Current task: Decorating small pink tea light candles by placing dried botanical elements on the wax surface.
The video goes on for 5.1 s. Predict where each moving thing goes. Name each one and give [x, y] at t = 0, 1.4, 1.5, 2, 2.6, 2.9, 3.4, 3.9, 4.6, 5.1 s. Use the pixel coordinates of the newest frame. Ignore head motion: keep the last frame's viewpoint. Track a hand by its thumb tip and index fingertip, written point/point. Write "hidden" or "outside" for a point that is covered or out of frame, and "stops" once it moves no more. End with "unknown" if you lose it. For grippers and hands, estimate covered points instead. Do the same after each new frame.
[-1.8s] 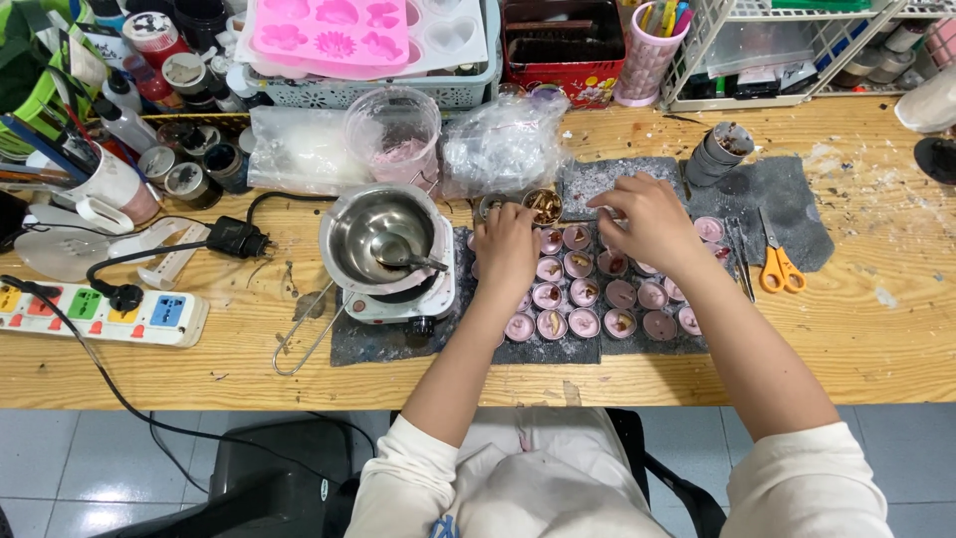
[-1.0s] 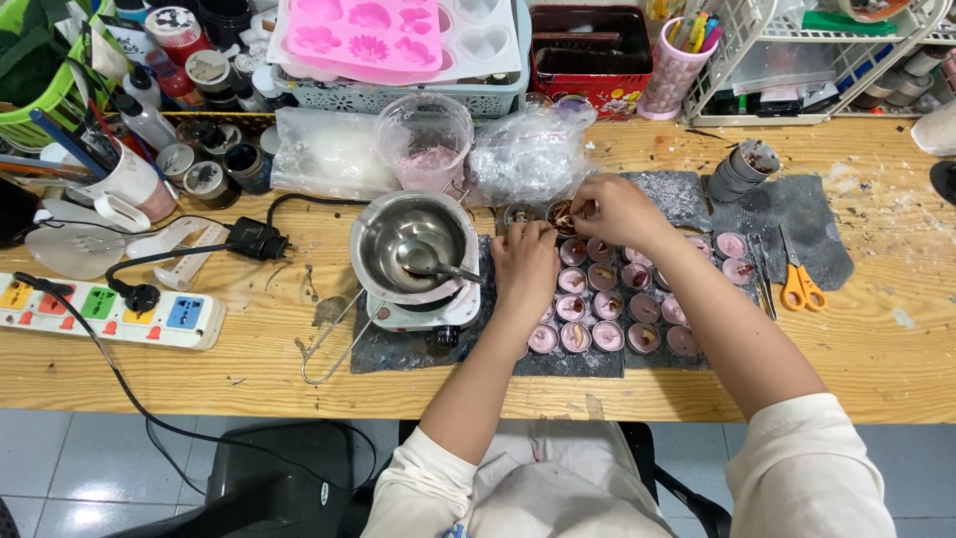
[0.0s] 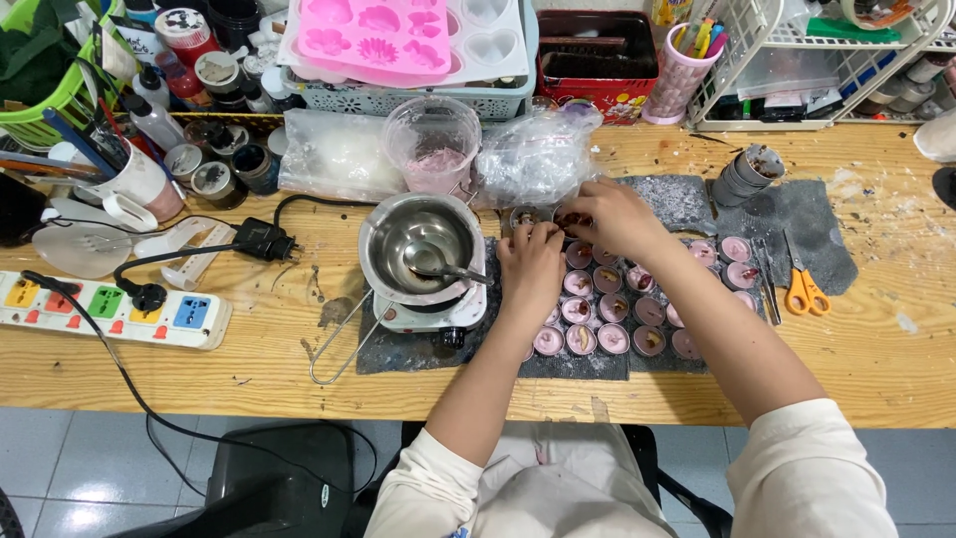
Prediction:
dark red dried petal: hidden hidden hidden [582, 213] [601, 261] [580, 306] [559, 314] [557, 318] stops
left hand: [561, 262]/[559, 235] [565, 259]/[560, 241] [565, 259]/[560, 242] [569, 255]/[560, 235] [594, 280]/[593, 265] [577, 325]/[575, 304] [554, 323]/[551, 310] stops
right hand: [575, 230]/[569, 213] [575, 235]/[566, 218] [574, 235]/[565, 219] [590, 223]/[584, 217] [611, 274]/[604, 265] [596, 309]/[589, 298] [565, 323]/[568, 314] [573, 323]/[566, 309] [576, 340]/[563, 318] [577, 340]/[563, 319]

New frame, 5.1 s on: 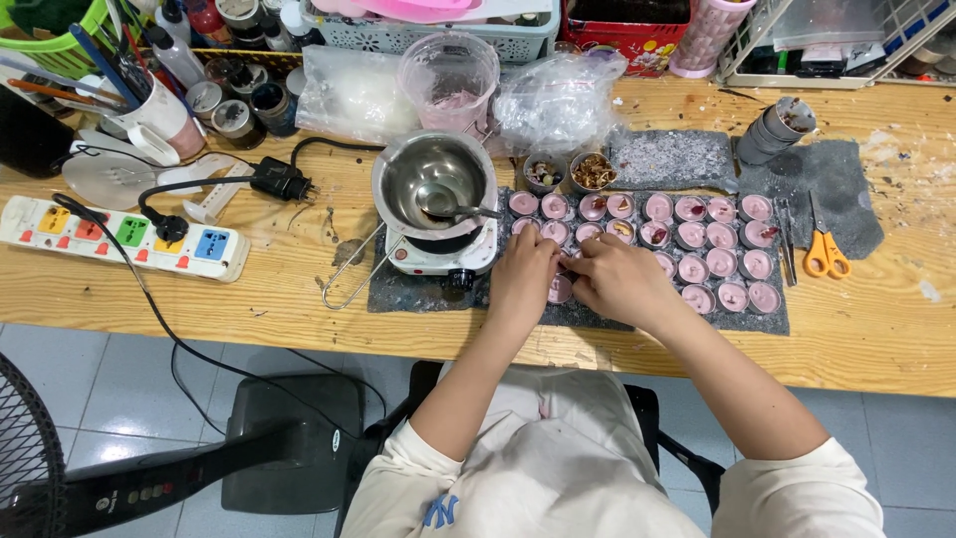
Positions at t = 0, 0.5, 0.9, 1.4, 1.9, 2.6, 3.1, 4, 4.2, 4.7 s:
small red and tan dried petal: hidden hidden hidden hidden [596, 161] [618, 198] [672, 207] [729, 237] [744, 258] [737, 254]
left hand: [557, 261]/[551, 254] [556, 263]/[552, 252] [573, 216]/[578, 183] [569, 217]/[578, 183] [578, 212]/[577, 181] [610, 199]/[610, 191] [619, 220]/[615, 211] [657, 269]/[660, 252] [680, 283]/[684, 268] [707, 272]/[708, 262]
right hand: [581, 281]/[568, 260] [600, 268]/[585, 258] [599, 180]/[595, 165] [590, 185]/[585, 172] [602, 168]/[598, 162] [637, 220]/[629, 196] [682, 210]/[671, 204] [739, 246]/[741, 238] [754, 264]/[755, 256] [749, 265]/[748, 252]

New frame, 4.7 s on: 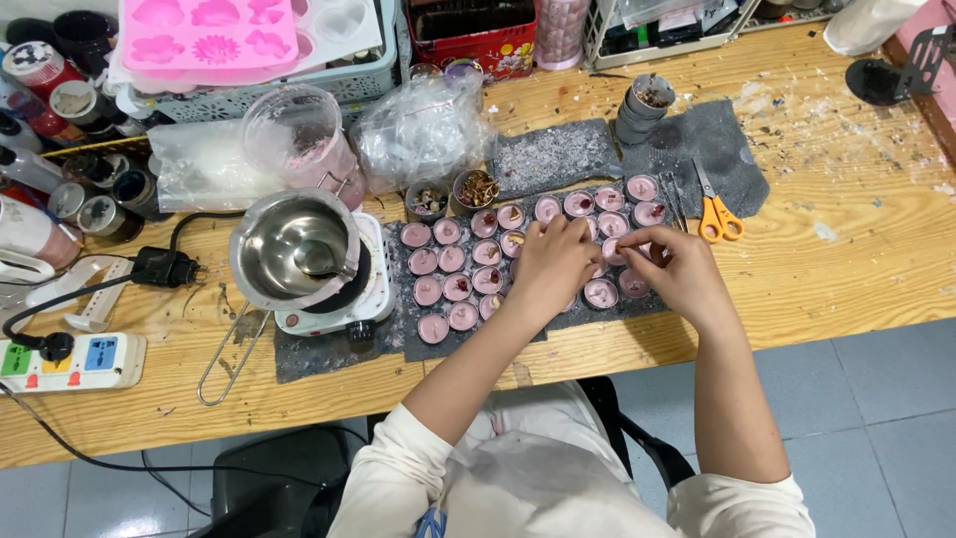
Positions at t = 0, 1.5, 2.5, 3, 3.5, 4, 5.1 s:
small red and tan dried petal: [615, 248] [583, 220] [584, 229] [584, 228] hidden hidden [584, 232]
left hand: [594, 270]/[594, 261] [573, 229]/[571, 222] [574, 230]/[571, 224] [573, 230]/[571, 224] [492, 220]/[484, 206] [461, 231]/[451, 199] [459, 224]/[452, 199]
right hand: [628, 256]/[625, 244] [589, 226]/[590, 219] [597, 248]/[592, 233] [598, 247]/[592, 232] [547, 210]/[542, 199] [479, 205]/[465, 194] [487, 197]/[482, 179]

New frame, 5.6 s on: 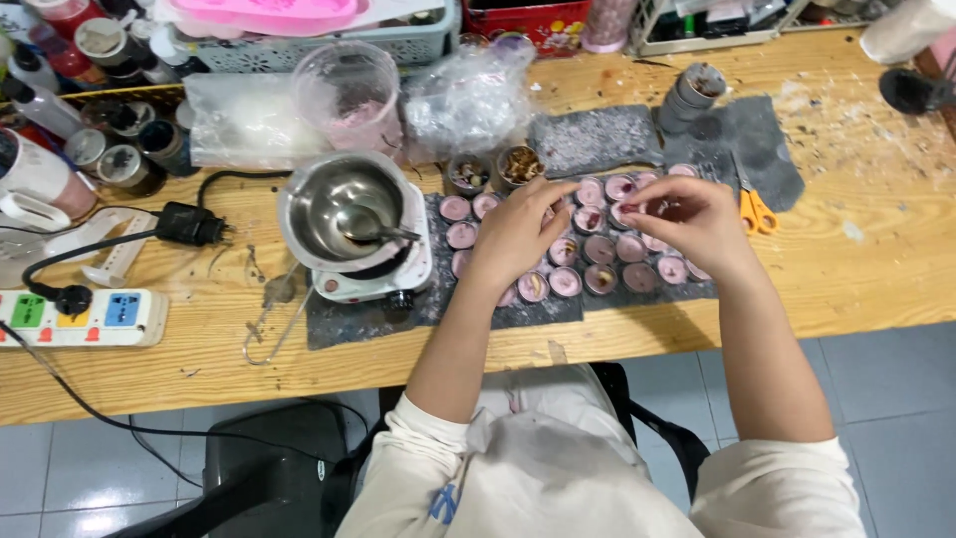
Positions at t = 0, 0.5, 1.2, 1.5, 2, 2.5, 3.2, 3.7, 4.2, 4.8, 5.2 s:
crimson dried petal: [629, 209] [670, 274] [643, 280] [643, 278] [640, 277] [640, 280] [642, 280] [648, 274] stops
left hand: [568, 207]/[572, 187] [614, 296]/[617, 277] [634, 286]/[636, 277] [623, 292]/[640, 270] [620, 289]/[636, 272] [622, 290]/[635, 275] [623, 289]/[635, 273] [600, 268]/[605, 246] [524, 213]/[504, 179] [521, 216]/[510, 180] [519, 211]/[512, 179]
right hand: [627, 225]/[629, 208] [674, 282]/[676, 271] [652, 294]/[656, 279] [657, 303]/[653, 280] [655, 301]/[651, 281] [654, 300]/[652, 284] [660, 303]/[654, 285] [669, 292]/[661, 273] [568, 189]/[569, 163] [535, 172]/[537, 156] [531, 161]/[528, 151]

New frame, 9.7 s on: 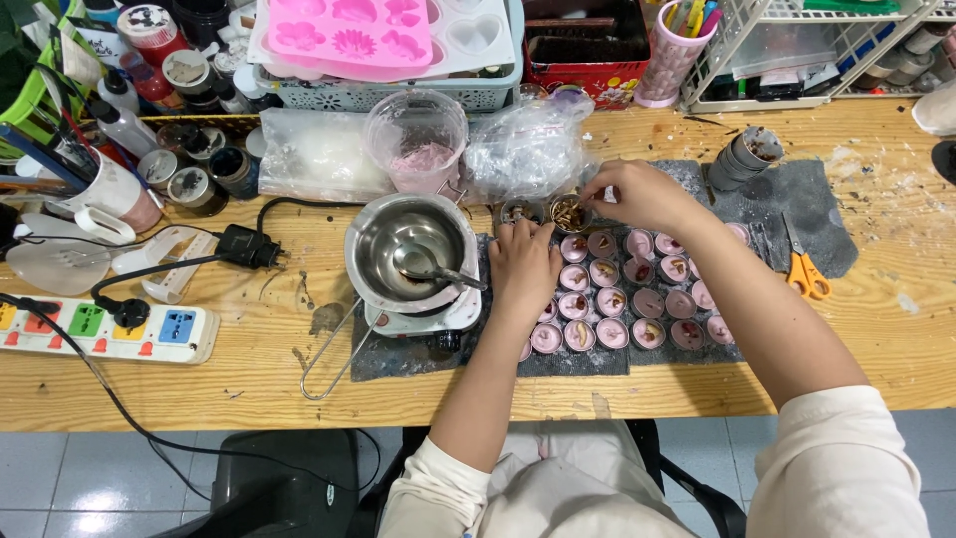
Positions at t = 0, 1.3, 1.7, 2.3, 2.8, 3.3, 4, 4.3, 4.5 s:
small brown dried botanical piece: hidden hidden hidden hidden hidden hidden [584, 200] [578, 215] [577, 219]
left hand: [557, 253]/[549, 227] [566, 243]/[559, 213] [567, 221]/[565, 211] [551, 228]/[551, 215] [553, 242]/[556, 226] [552, 242]/[555, 226] [562, 234]/[553, 217] [572, 230]/[564, 217] [573, 234]/[568, 225]

